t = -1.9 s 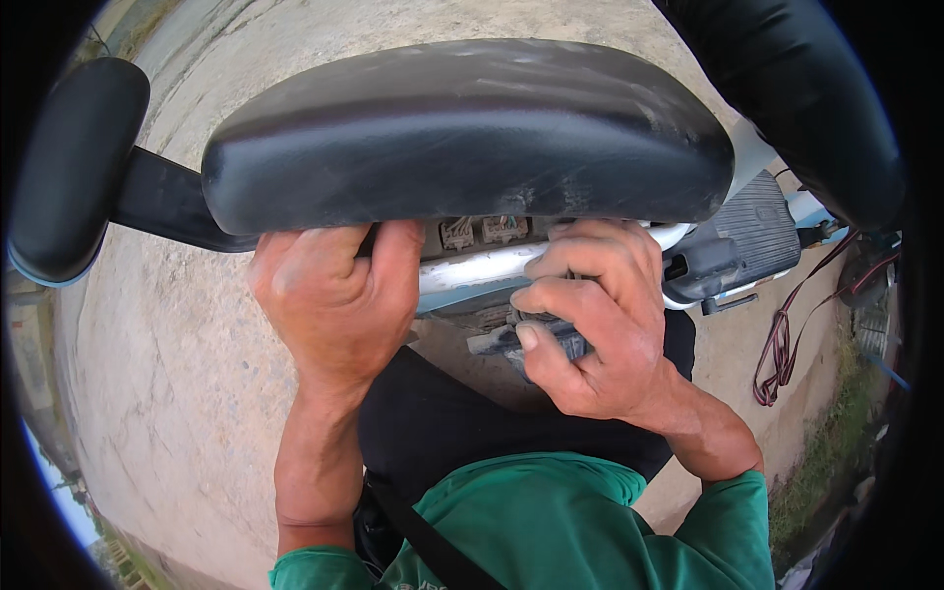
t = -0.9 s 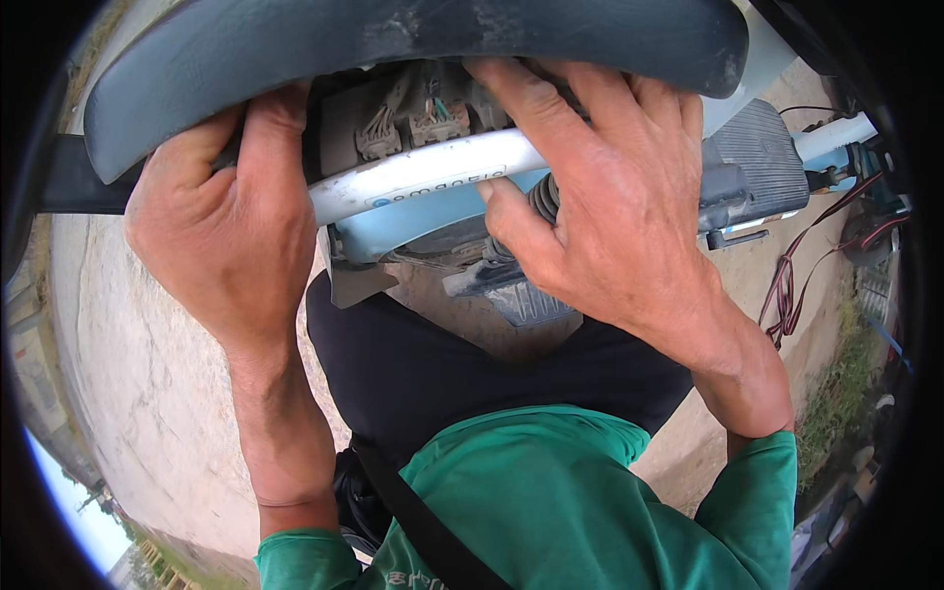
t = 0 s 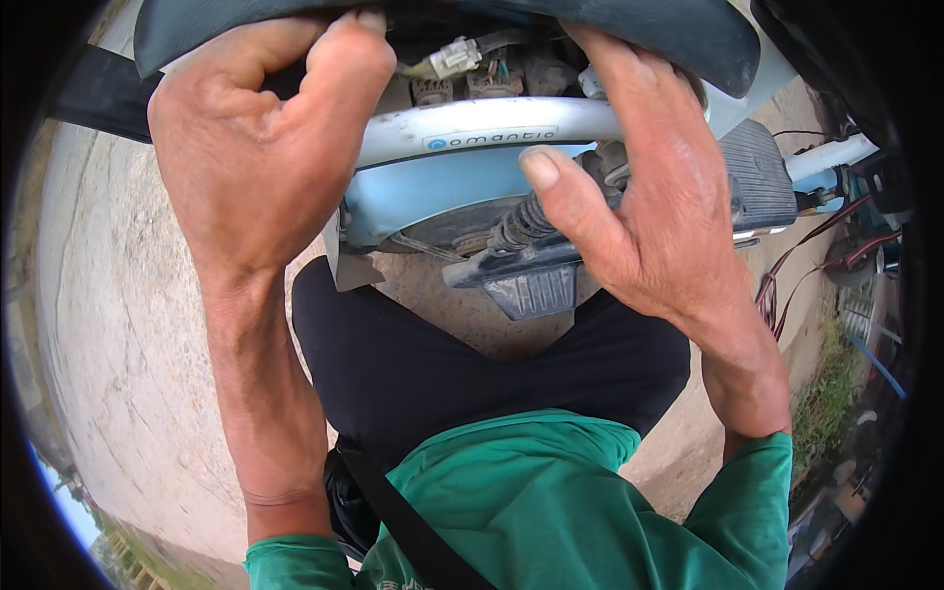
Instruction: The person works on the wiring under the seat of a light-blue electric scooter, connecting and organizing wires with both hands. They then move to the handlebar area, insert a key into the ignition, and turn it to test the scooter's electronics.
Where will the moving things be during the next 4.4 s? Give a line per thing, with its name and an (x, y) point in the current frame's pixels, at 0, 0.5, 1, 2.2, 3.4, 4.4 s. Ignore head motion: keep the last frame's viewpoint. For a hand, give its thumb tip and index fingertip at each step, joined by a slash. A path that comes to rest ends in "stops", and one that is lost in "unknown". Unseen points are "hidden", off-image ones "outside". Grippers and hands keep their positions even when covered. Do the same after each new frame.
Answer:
black padded scooter seat: (450, 6) outside (436, 0) outside outside outside
wire bundle with blue and white connectors: (465, 52) (476, 42) (478, 29) (473, 52) (483, 85) (505, 102)
left hand: (342, 41)/(328, 55) (361, 38)/(339, 60) (374, 42)/(347, 42) outside/(364, 21) outside/(343, 18) (350, 17)/(336, 23)
right hand: (541, 166)/(560, 33) (514, 169)/(552, 5) (528, 157)/(542, 16) (526, 200)/(537, 47) (511, 144)/(498, 45) (495, 139)/(507, 76)

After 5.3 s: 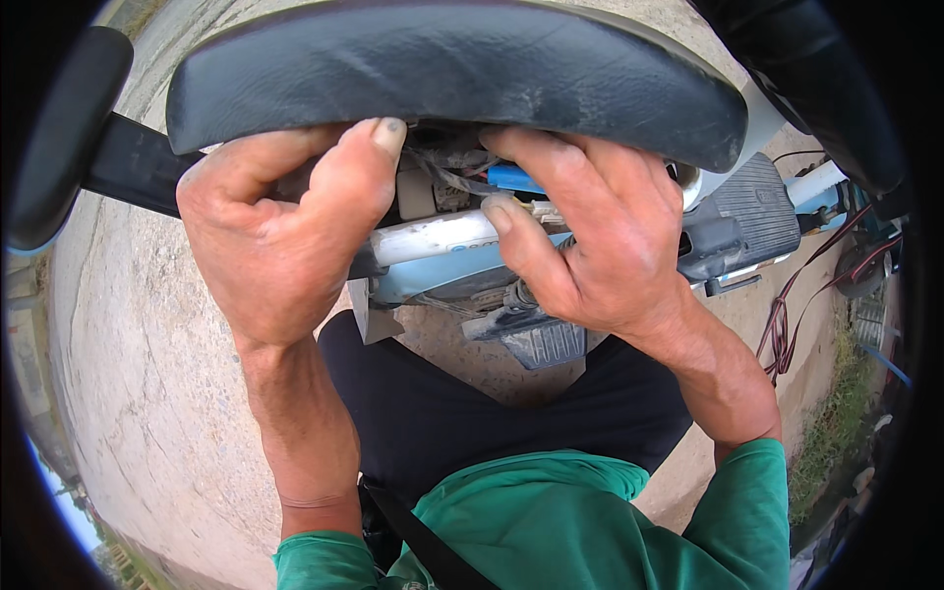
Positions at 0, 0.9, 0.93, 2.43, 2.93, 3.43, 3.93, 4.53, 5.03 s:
black padded scooter seat: (460, 71) (453, 69) (451, 69) (438, 59) (431, 60) (427, 66) (432, 65) (447, 72) (453, 71)
wire bundle with blue and white connectors: (487, 174) (506, 147) (504, 147) (492, 153) (493, 160) (484, 146) (528, 171) (521, 202) (501, 199)
left hand: (378, 135)/(367, 130) (386, 132)/(372, 141) (385, 134)/(373, 142) (395, 132)/(392, 143) (403, 133)/(396, 138) (396, 143)/(386, 149) (396, 136)/(374, 159) (387, 138)/(365, 150) (389, 139)/(368, 149)
right hand: (510, 203)/(504, 141) (539, 199)/(536, 124) (542, 200)/(536, 127) (533, 192)/(539, 113) (522, 213)/(535, 131) (504, 162)/(516, 130) (546, 204)/(557, 158) (566, 259)/(558, 197) (551, 271)/(537, 187)

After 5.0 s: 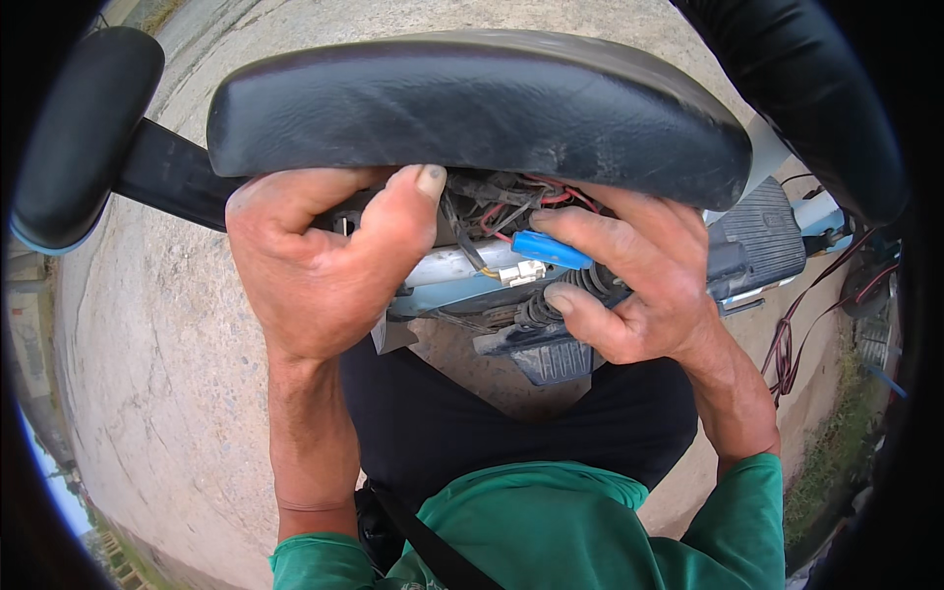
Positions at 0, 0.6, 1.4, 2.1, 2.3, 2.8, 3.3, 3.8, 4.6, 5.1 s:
black padded scooter seat: (481, 111) (485, 109) (482, 108) (487, 111) (500, 113) (494, 111) (487, 115) (538, 114) (512, 112) (508, 113)
wire bundle with blue and white connectors: (519, 230) (511, 198) (508, 202) (509, 209) (509, 197) (505, 196) (506, 192) (456, 201) (490, 234) (537, 224)
left hand: (420, 173)/(399, 179) (418, 171)/(405, 176) (421, 172)/(409, 171) (411, 164)/(403, 196) (347, 146)/(380, 194) (334, 154)/(375, 174) (365, 142)/(388, 176) (335, 129)/(374, 175) (303, 139)/(348, 128) (327, 125)/(365, 125)
right hand: (562, 297)/(553, 220) (542, 217)/(548, 176) (544, 225)/(546, 185) (543, 226)/(552, 187) (532, 218)/(548, 177) (553, 242)/(549, 171) (594, 269)/(601, 210) (470, 287)/(501, 219) (503, 283)/(542, 257) (537, 235)/(555, 221)

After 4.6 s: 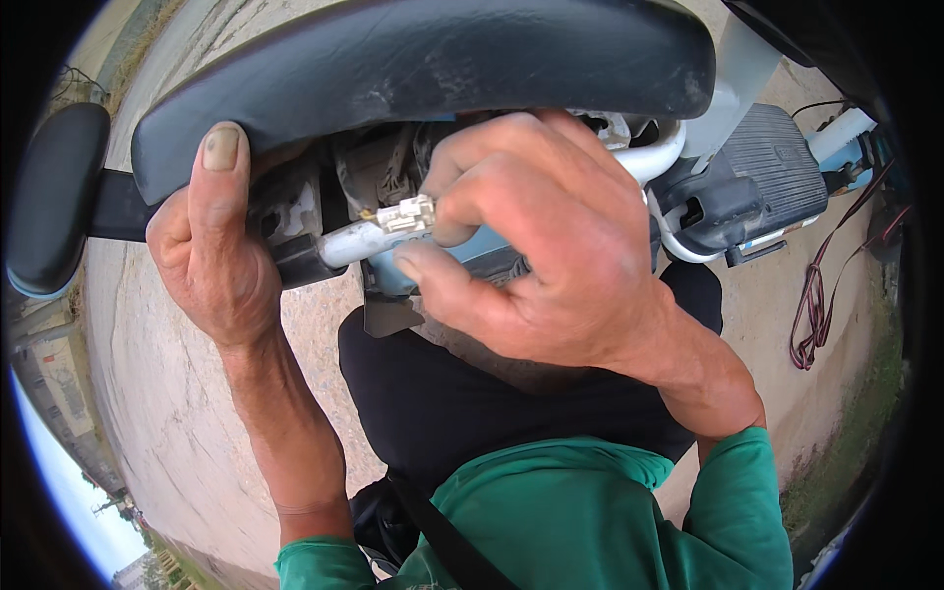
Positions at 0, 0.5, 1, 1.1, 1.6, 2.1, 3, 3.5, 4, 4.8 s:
black padded scooter seat: (420, 66) (403, 69) (395, 72) (387, 74) (341, 75) (322, 85) (333, 83) (311, 86) (327, 83) (308, 82)
wire bundle with blue and white connectors: (398, 199) (457, 178) (430, 205) (420, 208) (434, 162) (457, 170) (461, 191) (462, 203) (448, 194) (447, 182)
left hand: (211, 155)/(263, 129) (219, 137)/(274, 123) (235, 144)/(273, 125) (246, 143)/(280, 127) (258, 118)/(302, 149) (276, 114)/(310, 179) (279, 116)/(315, 145) (275, 120)/(312, 163) (279, 128)/(314, 165) (278, 114)/(307, 200)
right hand: (431, 249)/(454, 213) (455, 189)/(466, 169) (470, 246)/(472, 205) (476, 253)/(474, 201) (455, 184)/(479, 80) (489, 226)/(498, 173) (513, 275)/(534, 214) (509, 287)/(530, 224) (475, 295)/(483, 182) (452, 278)/(468, 115)

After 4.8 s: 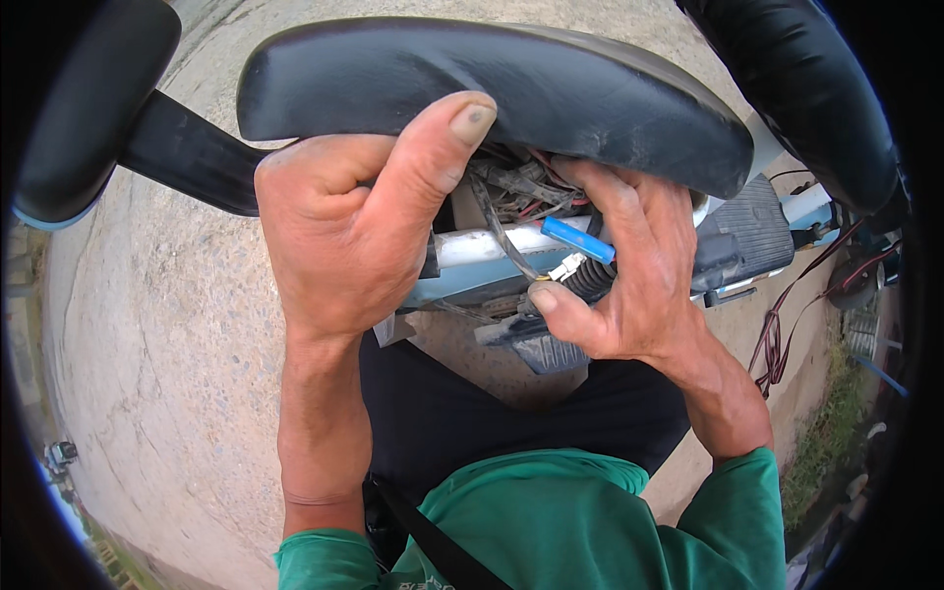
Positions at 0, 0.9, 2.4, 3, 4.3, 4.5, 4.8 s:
black padded scooter seat: (497, 88) (506, 92) (514, 91) (513, 92) (519, 95) stops
left hand: (468, 106)/(441, 195) (464, 105)/(425, 208) (470, 106)/(424, 189) (481, 115)/(441, 184) (488, 175)/(485, 141) (485, 180)/(474, 155) (499, 199)/(475, 173)
right hand: (535, 292)/(575, 159) (526, 260)/(552, 148) (546, 242)/(567, 141) (596, 191)/(580, 161) (583, 176)/(567, 158) (582, 181)/(569, 162) (580, 191)/(566, 164)

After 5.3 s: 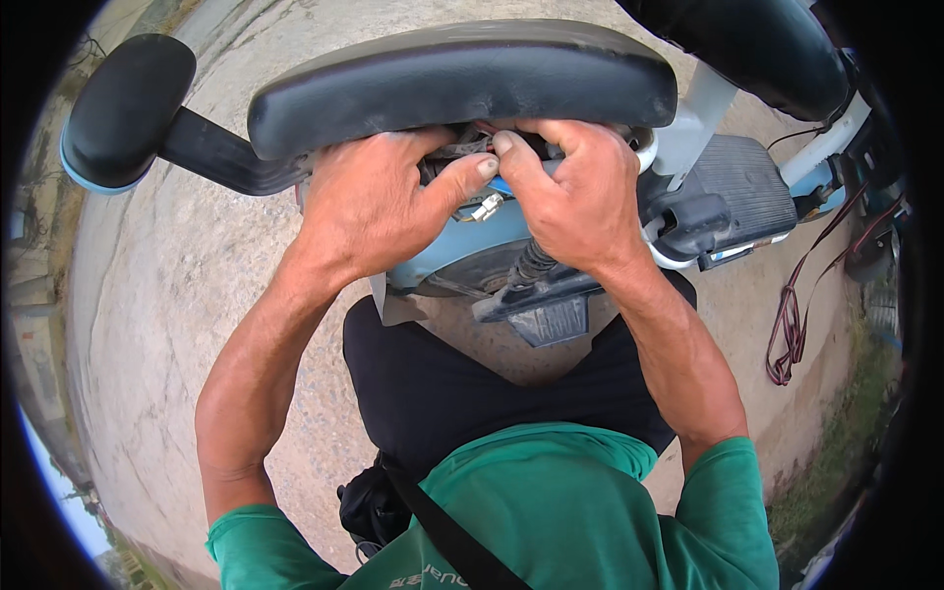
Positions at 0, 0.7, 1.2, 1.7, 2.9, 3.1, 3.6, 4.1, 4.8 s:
black padded scooter seat: (463, 81) (463, 85) (458, 81) (457, 84) (454, 68) (457, 59) (461, 72) stops
wire bundle with blue and white connectors: (481, 162) (491, 165) (490, 158) (493, 159) (500, 146) (508, 149) (505, 151) (502, 155) (508, 166)
left hand: (488, 170)/(451, 143) (486, 204)/(454, 143) (484, 191)/(456, 127) (493, 213)/(467, 142) (479, 116)/(466, 108) (468, 104)/(461, 95) (466, 131)/(485, 103) (468, 141)/(479, 118) (451, 159)/(474, 134)
right hand: (507, 141)/(497, 128) (521, 138)/(505, 128) (527, 142)/(518, 125) (527, 143)/(508, 124) (548, 146)/(518, 104) (562, 137)/(521, 103) (561, 131)/(529, 109) (558, 139)/(534, 119) (559, 157)/(539, 126)

